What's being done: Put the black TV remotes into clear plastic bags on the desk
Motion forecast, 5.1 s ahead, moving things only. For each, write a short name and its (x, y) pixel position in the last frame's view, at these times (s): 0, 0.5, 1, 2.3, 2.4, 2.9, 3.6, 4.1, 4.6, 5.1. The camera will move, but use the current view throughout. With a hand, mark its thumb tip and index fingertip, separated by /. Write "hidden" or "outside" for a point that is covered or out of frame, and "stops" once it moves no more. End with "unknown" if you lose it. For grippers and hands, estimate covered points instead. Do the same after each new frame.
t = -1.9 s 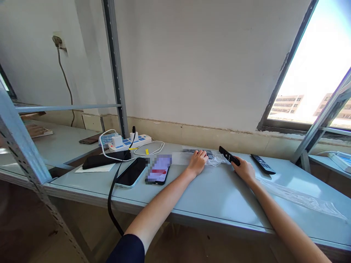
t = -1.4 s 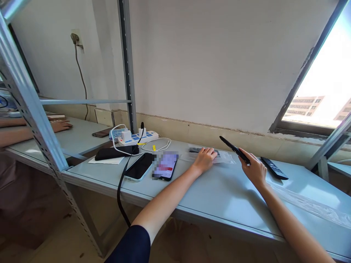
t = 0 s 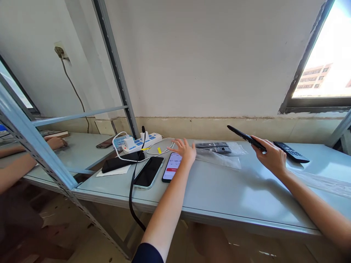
black TV remote: (247, 138) (245, 140) (245, 139) (243, 140) (242, 140) (243, 140) (240, 142) (242, 138) (239, 138) (244, 140)
clear plastic bag: (215, 159) (215, 159) (215, 159) (209, 156) (208, 156) (206, 157) (206, 159) (203, 156) stops
left hand: (192, 143)/(183, 139) (201, 146)/(191, 140) (183, 141)/(171, 137) (228, 162)/(227, 162) (226, 159)/(227, 158) (229, 157)/(226, 156) (236, 170)/(227, 160) (220, 156)/(220, 157) (218, 157)/(219, 151) (218, 153)/(217, 156)
right hand: (253, 144)/(249, 137) (251, 145)/(247, 138) (251, 145)/(247, 137) (248, 144)/(245, 137) (248, 145)/(243, 138) (249, 145)/(244, 137) (247, 146)/(241, 139) (260, 144)/(239, 141) (245, 144)/(244, 137) (256, 140)/(257, 140)

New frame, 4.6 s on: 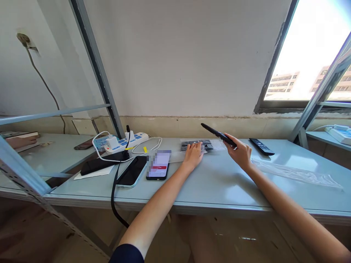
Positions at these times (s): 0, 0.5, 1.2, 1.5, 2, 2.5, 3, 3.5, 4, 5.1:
black TV remote: (219, 135) (223, 137) (230, 143) (228, 144) (222, 147) (216, 150) (207, 153) (211, 145) (211, 142) (199, 155)
clear plastic bag: (185, 155) (185, 154) (187, 153) (186, 152) (187, 155) (188, 156) (189, 155) (194, 147) (196, 145) (201, 155)
left hand: (202, 153)/(203, 147) (201, 150)/(201, 153) (202, 149)/(206, 147) (205, 151)/(207, 145) (208, 157)/(204, 153) (209, 157)/(203, 152) (213, 157)/(207, 149) (205, 153)/(200, 142) (204, 149)/(201, 143) (217, 165)/(215, 153)
right hand: (224, 140)/(223, 134) (233, 137)/(234, 137) (242, 134)/(238, 137) (240, 135)/(235, 137) (232, 136)/(227, 141) (222, 145)/(216, 143) (213, 153)/(209, 150) (222, 143)/(217, 140) (227, 134)/(224, 140) (212, 158)/(208, 152)

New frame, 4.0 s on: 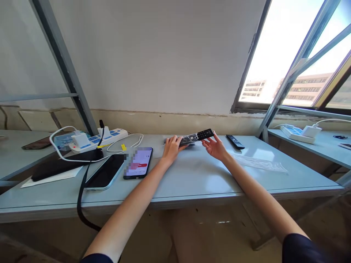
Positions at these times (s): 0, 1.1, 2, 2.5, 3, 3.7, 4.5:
black TV remote: (193, 138) (179, 149) (179, 151) (183, 149) (177, 150) (175, 152) (166, 153)
clear plastic bag: (179, 142) (181, 149) (187, 150) (189, 148) (183, 149) (179, 151) (171, 151)
clear plastic bag: (260, 163) (260, 163) (260, 163) (249, 161) (240, 161) stops
left hand: (186, 145)/(184, 139) (198, 159)/(196, 148) (191, 155)/(192, 153) (198, 158)/(199, 150) (188, 154)/(191, 154) (187, 145)/(186, 142) (150, 139)/(140, 140)
right hand: (207, 131)/(205, 136) (194, 153)/(190, 148) (212, 147)/(208, 143) (214, 155)/(209, 147) (213, 149)/(209, 146) (211, 151)/(208, 152) (210, 150)/(209, 150)

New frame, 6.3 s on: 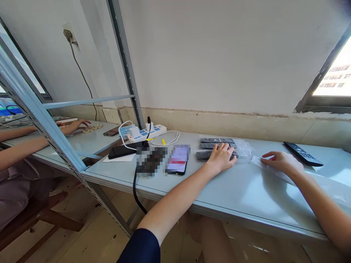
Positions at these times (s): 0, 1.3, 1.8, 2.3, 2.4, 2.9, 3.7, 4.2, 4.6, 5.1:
black TV remote: (303, 154) (303, 154) (297, 150) (292, 146) (284, 147) (268, 147) (261, 137) (250, 129) (245, 133) (249, 130)
clear plastic bag: hidden (268, 170) (250, 160) (251, 159) (251, 161) (254, 164) (248, 162) (238, 159) (237, 159) (229, 150)
left hand: (235, 156)/(233, 153) (239, 153)/(244, 156) (228, 156)/(227, 144) (230, 154)/(226, 145) (232, 154)/(227, 144) (234, 153)/(238, 153) (230, 151)/(231, 152) (223, 149)/(233, 146) (231, 157)/(231, 151) (223, 147)/(231, 146)

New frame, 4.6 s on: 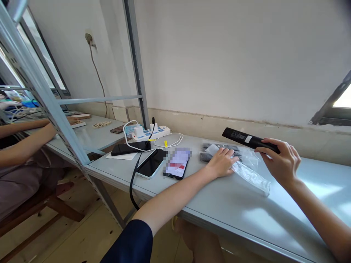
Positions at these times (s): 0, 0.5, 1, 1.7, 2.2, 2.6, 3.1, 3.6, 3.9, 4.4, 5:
black TV remote: (251, 142) (256, 139) (249, 139) (270, 140) (256, 138) (267, 138) (283, 149) (281, 149) (279, 149) (268, 151) (278, 149)
clear plastic bag: (240, 169) (232, 158) (226, 156) (224, 152) (215, 150) (217, 152) (219, 152) (218, 152) (218, 153) (214, 156) (215, 157)
left hand: (234, 167)/(235, 160) (226, 154)/(234, 154) (226, 154)/(227, 158) (219, 150)/(223, 154) (224, 154)/(226, 144) (228, 150)/(228, 143) (229, 149)/(227, 144) (230, 150)/(228, 148) (230, 155)/(230, 146) (239, 163)/(234, 150) (242, 162)/(236, 150)
right hand: (260, 145)/(253, 152) (266, 145)/(253, 152) (264, 147)/(250, 154) (276, 141)/(277, 144) (266, 145)/(255, 143) (278, 137)/(285, 134) (299, 144)/(300, 143) (297, 143)/(298, 143) (295, 143)/(295, 143) (281, 142)/(281, 142) (294, 141)/(296, 137)

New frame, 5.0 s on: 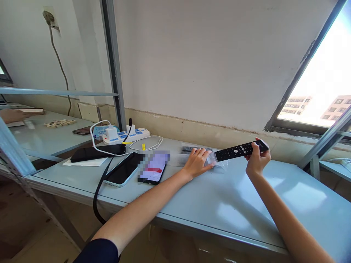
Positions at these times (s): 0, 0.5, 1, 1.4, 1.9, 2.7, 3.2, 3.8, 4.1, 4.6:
black TV remote: (241, 150) (238, 152) (236, 152) (235, 152) (233, 153) (222, 156) (211, 159) (221, 152) (218, 153) (215, 151)
left hand: (215, 163)/(211, 153) (218, 168)/(211, 155) (215, 162)/(210, 155) (218, 165)/(209, 156) (211, 163)/(208, 158) (208, 164)/(206, 157) (207, 160)/(207, 155) (207, 160)/(205, 151) (212, 161)/(206, 152) (211, 159)/(206, 149)
right hand: (252, 144)/(253, 141) (249, 144)/(249, 142) (247, 140)/(249, 148) (244, 140)/(248, 150) (242, 139)/(245, 147) (226, 150)/(235, 148) (212, 158)/(216, 152) (224, 145)/(223, 147) (231, 144)/(223, 147) (231, 141)/(221, 143)

